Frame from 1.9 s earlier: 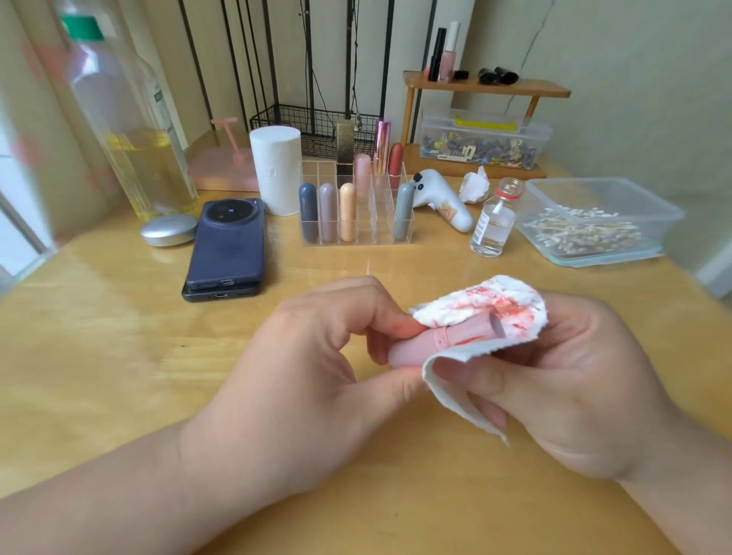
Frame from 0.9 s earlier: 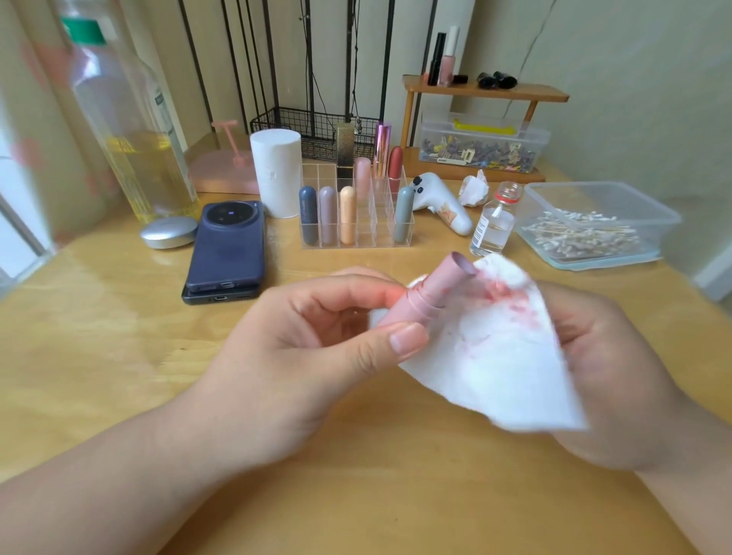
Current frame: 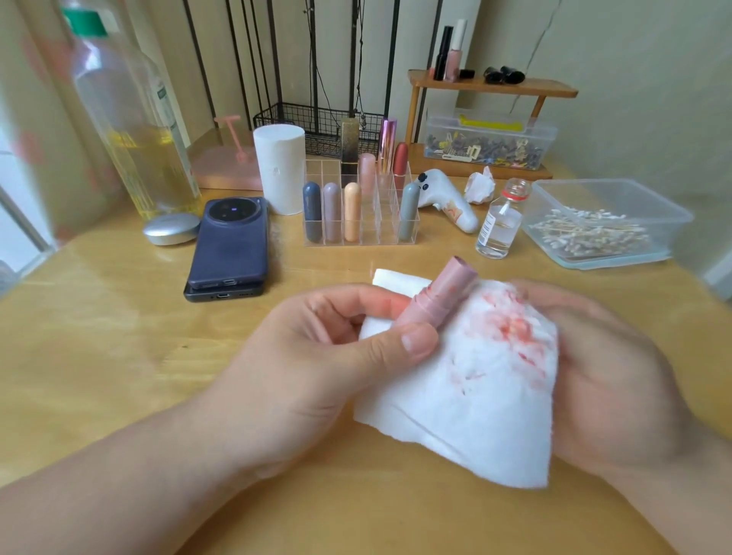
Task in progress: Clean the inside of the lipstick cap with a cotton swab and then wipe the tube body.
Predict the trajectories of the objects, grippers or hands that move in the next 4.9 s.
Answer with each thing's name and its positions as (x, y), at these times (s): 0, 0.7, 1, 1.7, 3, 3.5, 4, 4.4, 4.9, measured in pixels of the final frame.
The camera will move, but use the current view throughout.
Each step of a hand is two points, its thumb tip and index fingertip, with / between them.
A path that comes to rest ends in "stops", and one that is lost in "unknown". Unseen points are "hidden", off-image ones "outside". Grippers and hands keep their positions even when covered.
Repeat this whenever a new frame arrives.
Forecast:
pink lipstick tube: (435, 301) (462, 320) (455, 336) (456, 337) (459, 337) (459, 335) (461, 334) (449, 342) (445, 347)
stained white tissue: (475, 378) (438, 366) (439, 373) (458, 399) (471, 404) stops
left hand: (425, 343)/(431, 326) (437, 355)/(438, 350) (435, 345)/(457, 352) (448, 374)/(440, 389) (450, 387)/(467, 395) (449, 383)/(463, 387) (453, 381)/(476, 387) (467, 396)/(457, 387) (474, 401)/(438, 390)
right hand: (526, 326)/(452, 322) (464, 342)/(438, 340) (444, 355)/(429, 348) (447, 349)/(427, 362) (463, 340)/(438, 358) (444, 355)/(429, 358) (462, 348)/(424, 347) (441, 364)/(421, 357) (441, 364)/(434, 366)

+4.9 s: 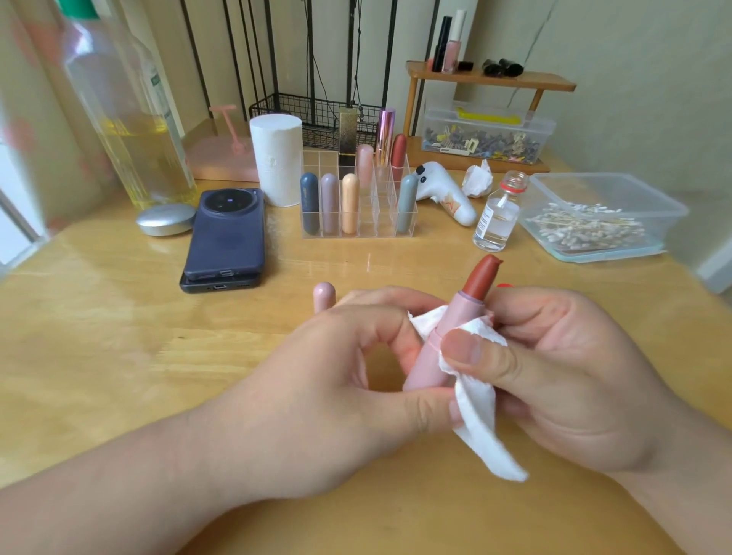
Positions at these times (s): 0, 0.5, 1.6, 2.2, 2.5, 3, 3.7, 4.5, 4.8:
pink lipstick tube: (445, 335) (436, 331) (441, 344) (442, 344) (431, 300) (436, 307) (438, 308) (457, 335) (466, 335)
stained white tissue: (472, 391) (467, 378) (469, 399) (468, 407) (470, 362) (465, 366) (460, 385) (475, 397) (489, 401)
left hand: (474, 388)/(437, 379) (475, 372)/(412, 368) (475, 380)/(422, 359) (477, 388)/(429, 371) (446, 334)/(437, 348) (459, 335)/(451, 341) (456, 340)/(454, 362) (489, 394)/(440, 376) (465, 367)/(470, 392)
right hand: (441, 351)/(434, 354) (451, 352)/(440, 349) (468, 348)/(454, 329) (458, 361)/(447, 346) (474, 325)/(470, 324) (469, 343)/(458, 342) (476, 337)/(446, 322) (464, 358)/(451, 338) (472, 370)/(445, 341)

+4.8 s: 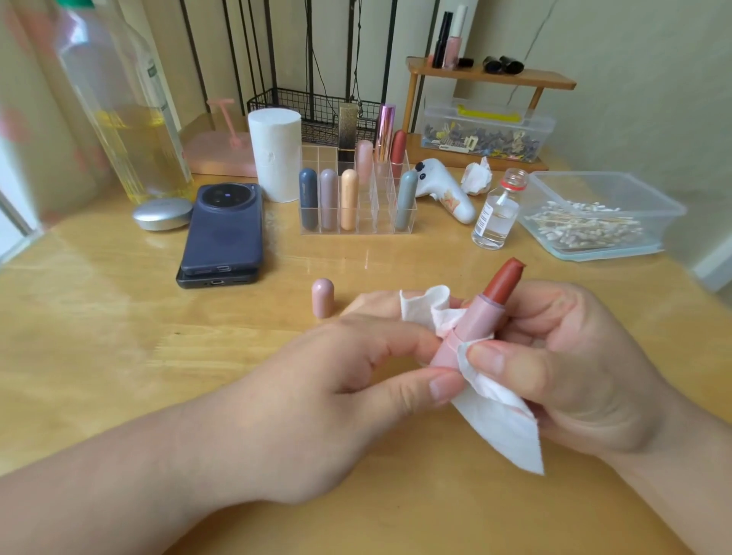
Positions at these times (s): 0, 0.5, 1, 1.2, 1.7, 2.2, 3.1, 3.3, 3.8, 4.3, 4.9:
pink lipstick tube: (467, 332) (467, 334) (463, 340) (464, 336) (447, 312) (444, 320) (440, 322) (442, 344) (444, 351) (444, 347) (436, 341)
stained white tissue: (489, 398) (490, 398) (490, 393) (487, 392) (477, 378) (480, 370) (491, 377) (501, 416) (489, 413) (495, 417) (486, 416)
left hand: (465, 364)/(470, 389) (466, 365)/(480, 376) (476, 377)/(470, 377) (488, 391)/(440, 393) (448, 343)/(469, 362) (449, 348)/(450, 362) (461, 348)/(444, 359) (452, 374)/(455, 390) (484, 386)/(467, 402) (495, 399)/(435, 382) (484, 375)/(419, 373)
right hand: (473, 366)/(446, 338) (473, 354)/(455, 340) (480, 353)/(463, 334) (465, 382)/(456, 336) (476, 333)/(446, 326) (495, 316)/(472, 318) (481, 327)/(443, 314) (484, 332)/(450, 331) (466, 335)/(460, 341) (470, 331)/(452, 336) (446, 365)/(440, 345)

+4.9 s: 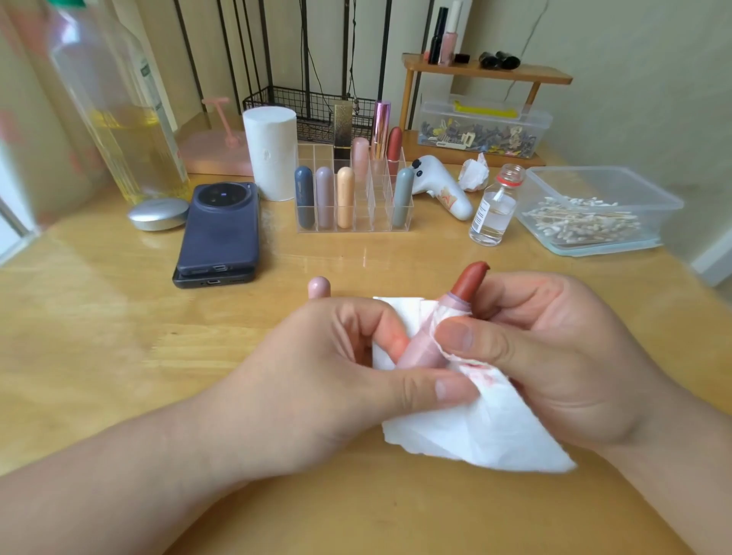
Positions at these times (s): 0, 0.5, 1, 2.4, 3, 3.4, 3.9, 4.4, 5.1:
pink lipstick tube: (431, 338) (412, 282) (405, 273) (428, 280) (436, 322) (449, 330) (445, 338) (440, 341) (437, 340)
stained white tissue: (480, 412) (445, 376) (453, 341) (462, 452) stops
left hand: (478, 371)/(415, 370) (414, 268)/(427, 345) (410, 270)/(433, 318) (424, 279)/(424, 335) (475, 364)/(433, 342) (448, 363)/(461, 369) (448, 366)/(466, 373) (456, 374)/(452, 362) (449, 364)/(458, 368)
right hand: (440, 361)/(435, 341) (454, 344)/(451, 348) (471, 282)/(434, 323) (463, 323)/(442, 298) (437, 312)/(436, 323) (449, 308)/(452, 324) (447, 317)/(449, 325) (439, 328)/(440, 320) (437, 326)/(443, 328)

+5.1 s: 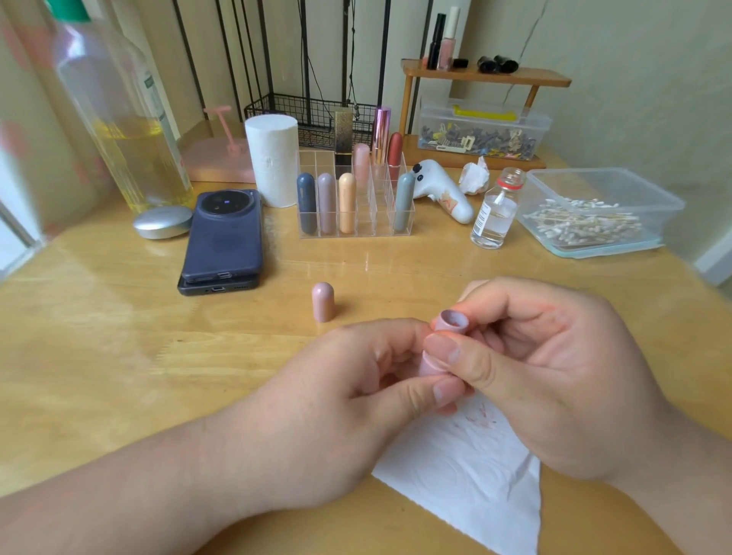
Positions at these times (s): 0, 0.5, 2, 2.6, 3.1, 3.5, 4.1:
pink lipstick tube: (441, 344) (463, 307) (433, 334) (440, 328) (439, 326) (448, 317) (469, 317)
pink lipstick cap: (324, 301) hidden (401, 301) (400, 299) (400, 295) (396, 291) (413, 315)
left hand: (453, 369)/(462, 372) (370, 275)/(361, 274) (383, 283)/(403, 270) (381, 291)/(394, 273) (384, 283)/(392, 268) (388, 282)/(393, 258) (411, 326)/(408, 309)
right hand: (441, 331)/(446, 333) (466, 275)/(472, 294) (418, 366)/(417, 325) (420, 346)/(432, 321) (425, 353)/(430, 318) (428, 338)/(430, 304) (446, 322)/(441, 307)

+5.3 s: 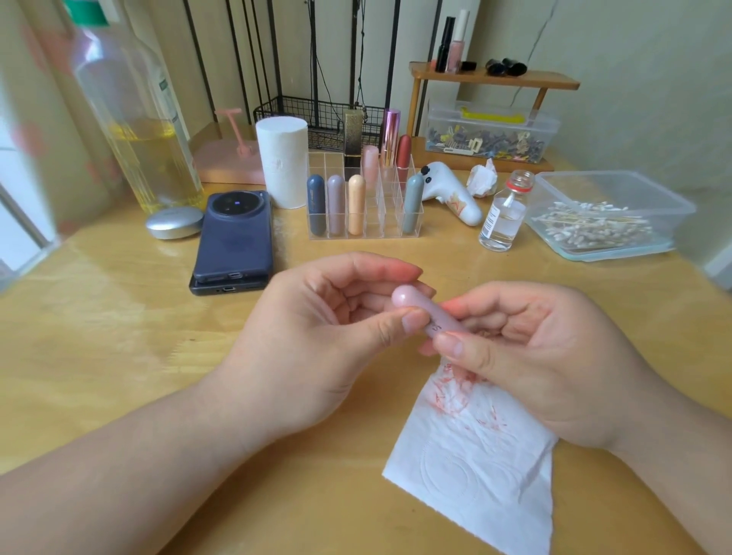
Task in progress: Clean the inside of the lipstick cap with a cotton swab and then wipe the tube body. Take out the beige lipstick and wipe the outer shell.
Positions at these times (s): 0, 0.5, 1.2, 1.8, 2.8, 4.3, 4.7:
pink lipstick tube: (448, 326) (428, 334) (393, 199) hidden (388, 216) stops
pink lipstick cap: (415, 303) (439, 281) (397, 168) hidden (392, 188) stops
beige lipstick tube: (356, 221) (356, 221) (356, 221) (356, 221) (397, 321) (378, 302) (377, 305)
beige lipstick cap: (356, 189) (356, 189) (356, 189) (356, 189) (416, 288) (459, 320) (460, 321)
left hand: (417, 320)/(416, 282) (329, 236)/(332, 280) (327, 236)/(334, 252) (324, 236)/(325, 252) (417, 329)/(392, 319) (395, 322)/(366, 315) (406, 359)/(372, 284)
right hand: (438, 345)/(429, 323) (427, 301)/(437, 272) (398, 164)/(395, 162) (350, 176)/(343, 133) (412, 293)/(413, 277) (455, 339)/(432, 279) (453, 341)/(438, 283)

